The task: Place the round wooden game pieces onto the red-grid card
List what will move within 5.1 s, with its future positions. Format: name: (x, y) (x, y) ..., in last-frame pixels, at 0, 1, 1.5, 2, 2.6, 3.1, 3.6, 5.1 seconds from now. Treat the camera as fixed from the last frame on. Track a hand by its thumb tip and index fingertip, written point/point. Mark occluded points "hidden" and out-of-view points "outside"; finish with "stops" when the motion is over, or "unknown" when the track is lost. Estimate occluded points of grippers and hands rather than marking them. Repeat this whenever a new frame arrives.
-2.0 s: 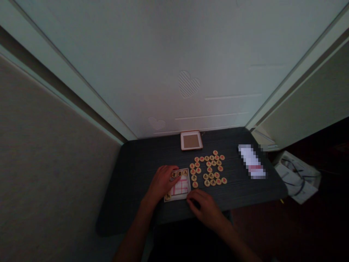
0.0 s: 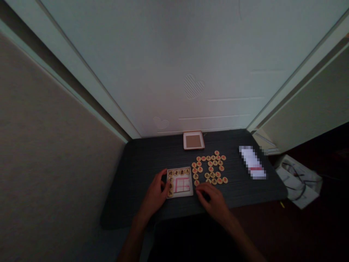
round wooden piece with black character: (196, 176) (196, 176) (196, 176) (196, 176) (196, 176) (196, 176) (199, 176) (202, 186)
right hand: (199, 193)/(195, 192) (226, 172)/(224, 167) (226, 173)/(223, 169) (217, 179)/(214, 171) (201, 185)/(195, 178) (199, 188)/(196, 179) (202, 188)/(199, 179) (206, 197)/(201, 189)

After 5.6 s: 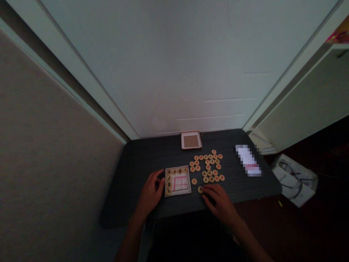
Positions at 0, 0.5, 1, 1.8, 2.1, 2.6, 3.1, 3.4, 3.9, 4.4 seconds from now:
round wooden piece with black character: (201, 190) (200, 191) (196, 191) (190, 187) (190, 186) (188, 186) (190, 188) (191, 187) (190, 185) (190, 184)
left hand: (164, 179)/(164, 170) (168, 180)/(171, 175) (178, 184)/(181, 180) (190, 190)/(191, 185) (190, 189)/(190, 186) (190, 188)/(193, 188) (190, 188)/(197, 186) (190, 187)/(191, 182) (188, 185)/(190, 182) (190, 188)/(191, 180)
right hand: (206, 198)/(201, 190) (202, 196)/(198, 193) (198, 197)/(195, 192) (192, 194)/(189, 188) (191, 194)/(189, 187) (192, 193)/(189, 186) (191, 194)/(188, 185) (191, 193)/(189, 184) (193, 191)/(190, 182) (193, 189)/(191, 181)

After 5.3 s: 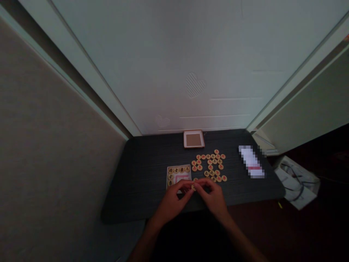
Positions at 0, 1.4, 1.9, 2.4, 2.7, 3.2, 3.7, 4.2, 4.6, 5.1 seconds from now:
round wooden piece with black character: (194, 187) (190, 181) (180, 178) (176, 176) stops
left hand: (193, 191)/(195, 185) (166, 178)/(167, 174) (168, 179)/(169, 174) (168, 180)/(170, 175) (168, 179)/(170, 175) (168, 180)/(171, 174) (169, 180)/(170, 174) (168, 180)/(170, 174) (169, 180)/(170, 174) (173, 177)/(172, 173)
right hand: (195, 185)/(195, 184) (192, 183)/(191, 179) (180, 180)/(179, 177) (177, 177)/(175, 177) (178, 177)/(175, 175) (177, 178)/(175, 178) (178, 178)/(178, 178) (179, 180)/(177, 178) (179, 180)/(176, 178) (184, 180)/(179, 178)

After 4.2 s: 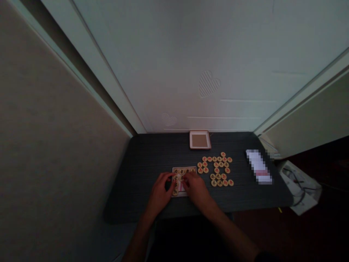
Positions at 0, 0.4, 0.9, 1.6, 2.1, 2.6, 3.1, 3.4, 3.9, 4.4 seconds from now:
left hand: (174, 181)/(176, 175) (175, 181)/(176, 175) (179, 179)/(177, 175) (178, 177)/(177, 175) (178, 177)/(176, 175) (179, 177)/(176, 175) (177, 175)/(175, 175) (178, 175)/(172, 168) stops
right hand: (185, 182)/(182, 180) (184, 182)/(181, 179) (190, 182)/(184, 180) (189, 186)/(182, 180) (189, 185)/(182, 179) (189, 185)/(181, 179) (191, 184)/(183, 178) (197, 180)/(192, 176) (227, 179)/(225, 177) (224, 187)/(219, 182)

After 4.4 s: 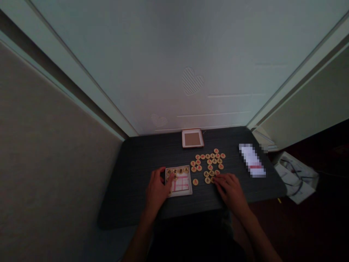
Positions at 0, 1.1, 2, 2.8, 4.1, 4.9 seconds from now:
round wooden piece with black character: (213, 180) (213, 189) (195, 188) (192, 188) (213, 184) hidden
left hand: (172, 174)/(165, 168) (166, 175)/(163, 171) (194, 189)/(194, 184) (191, 186)/(192, 185) (193, 185)/(195, 184) (202, 181)/(210, 176)
right hand: (217, 184)/(213, 179) (215, 194)/(213, 190) (196, 195)/(193, 187) (194, 194)/(191, 186) (214, 190)/(212, 185) (212, 190)/(207, 182)

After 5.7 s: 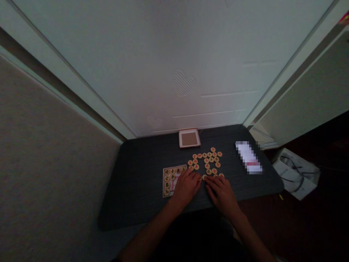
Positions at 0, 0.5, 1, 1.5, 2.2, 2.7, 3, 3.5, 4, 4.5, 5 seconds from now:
round wooden piece with black character: (200, 175) (193, 181) (194, 186) (191, 183) (195, 187) (195, 188) (195, 188) (195, 187) stops
left hand: (200, 181)/(201, 181) (193, 185)/(196, 178) (197, 189)/(199, 184) (193, 185)/(194, 181) (192, 186)/(196, 184) (196, 191)/(199, 185) (196, 192)/(199, 186) (195, 190)/(198, 184) (194, 187)/(194, 186) (192, 187)/(196, 183) (195, 189)/(194, 185)
right hand: (209, 187)/(203, 180) (207, 187)/(201, 180) (200, 186)/(198, 185) (199, 189)/(197, 183) (196, 191)/(196, 185) (197, 188)/(199, 187) (198, 186)/(199, 187) (198, 188)/(197, 185) (194, 194)/(192, 188) stops

